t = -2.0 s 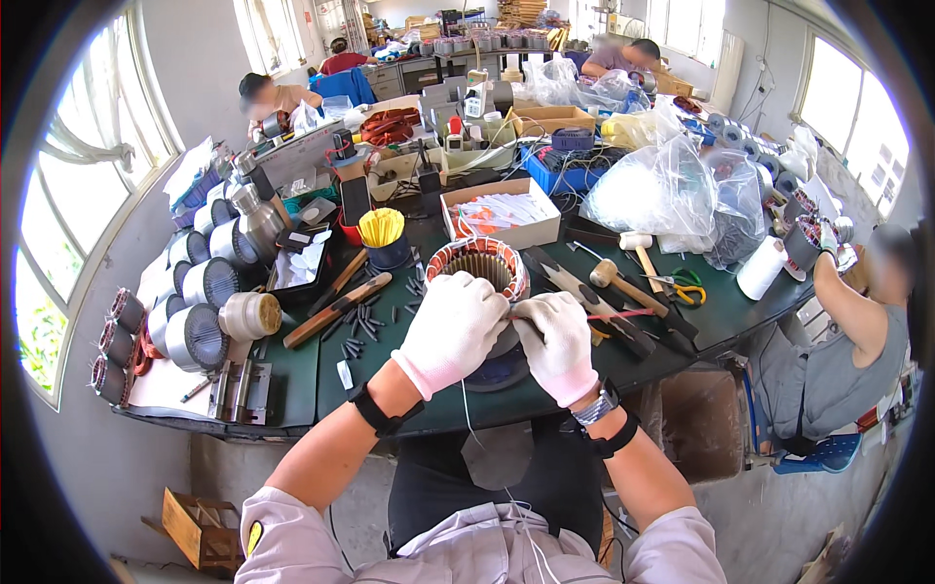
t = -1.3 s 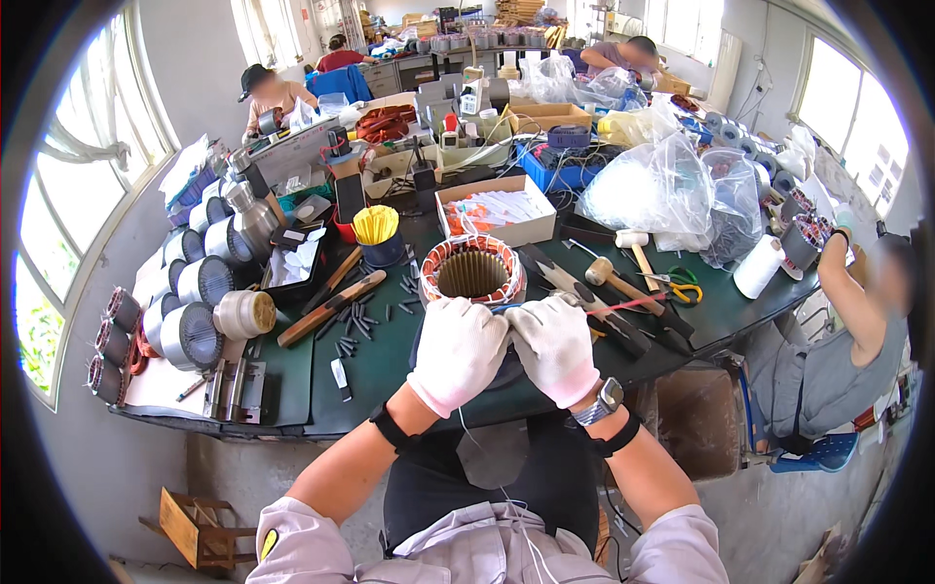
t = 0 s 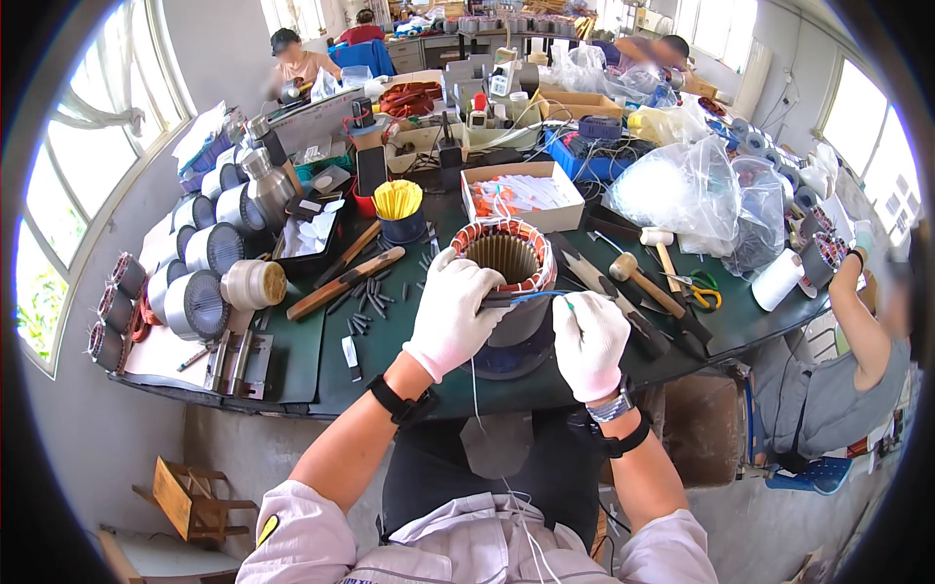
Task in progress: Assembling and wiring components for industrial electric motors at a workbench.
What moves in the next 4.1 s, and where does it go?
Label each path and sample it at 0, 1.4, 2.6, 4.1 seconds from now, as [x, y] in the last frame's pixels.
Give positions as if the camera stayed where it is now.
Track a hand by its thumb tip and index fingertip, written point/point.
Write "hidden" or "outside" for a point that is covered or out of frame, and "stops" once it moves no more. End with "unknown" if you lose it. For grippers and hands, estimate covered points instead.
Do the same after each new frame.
red, blue and black lead wires in black sleeving: [523, 296] [512, 300] [528, 301] [511, 311]
left hand: [499, 307]/[498, 287] [471, 317]/[469, 312] [452, 324]/[435, 305] [481, 334]/[483, 316]
right hand: [560, 301]/[564, 305] [541, 332]/[531, 315] [545, 316]/[545, 308] [541, 320]/[531, 307]

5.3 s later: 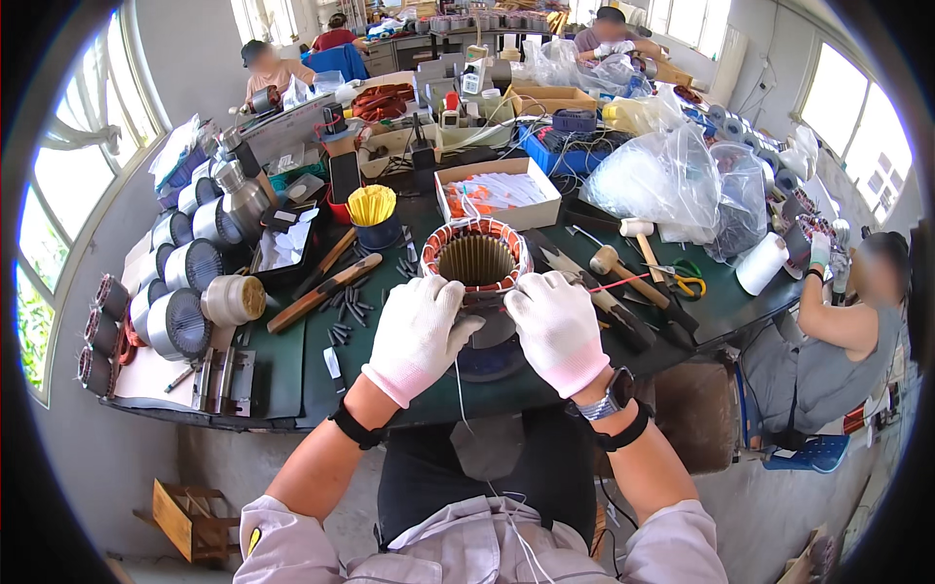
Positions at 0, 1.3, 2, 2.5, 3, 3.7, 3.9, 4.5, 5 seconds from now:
red, blue and black lead wires in black sleeving: [489, 304] [514, 296] [512, 296] [503, 296] [505, 297] [491, 293] [490, 292] [492, 297] [497, 298]
left hand: [470, 330]/[461, 293] [491, 339]/[487, 283] [481, 325]/[485, 283] [479, 321]/[487, 280] [481, 316]/[490, 281] [479, 318]/[485, 276] [466, 308]/[473, 281] [460, 303]/[477, 287] [465, 304]/[484, 287]
right hand: [520, 314]/[517, 304] [520, 319]/[520, 298] [512, 315]/[520, 293] [514, 308]/[523, 284] [514, 307]/[522, 284] [510, 313]/[497, 297] [509, 310]/[496, 296] [506, 309]/[504, 300] [507, 305]/[517, 298]

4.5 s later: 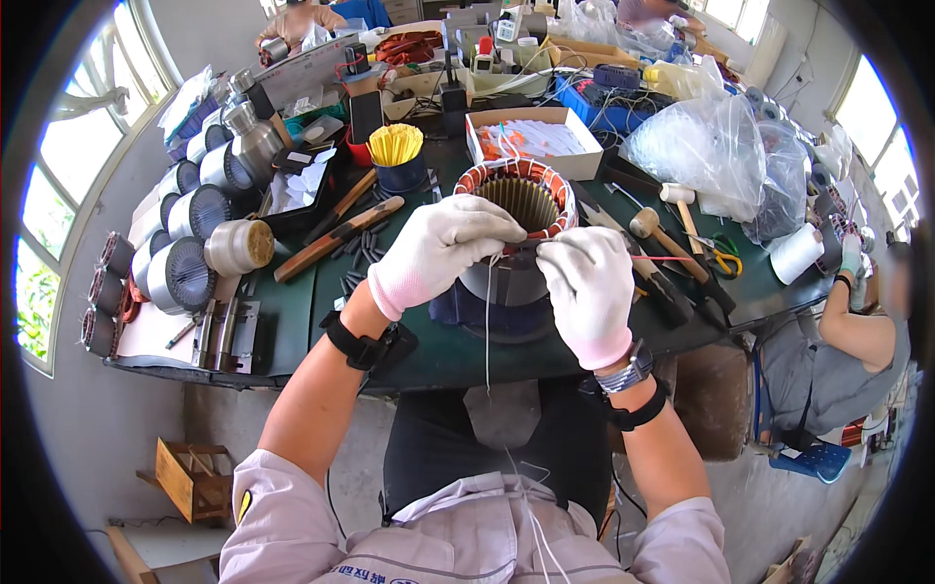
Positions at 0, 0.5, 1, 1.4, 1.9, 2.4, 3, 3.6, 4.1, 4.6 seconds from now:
red, blue and black lead wires in black sleeving: [533, 248] [539, 250] [554, 251] [555, 252] [555, 251] [557, 249] [565, 251] [550, 255] [544, 252] [540, 239]
left hand: [496, 252]/[517, 235] [501, 254]/[525, 236] [502, 260]/[510, 243] [500, 256]/[510, 242] [501, 256]/[513, 244] [506, 260]/[516, 243] [518, 258]/[520, 243] [512, 264]/[513, 249] [520, 266]/[519, 252] [525, 264]/[529, 252]
right hand: [548, 263]/[548, 252] [549, 259]/[563, 252] [558, 261]/[572, 241] [566, 259]/[576, 225] [561, 259]/[573, 228] [562, 256]/[573, 230] outside/[601, 568] [567, 450]/[574, 427] [538, 280]/[551, 272] [538, 272]/[530, 243]

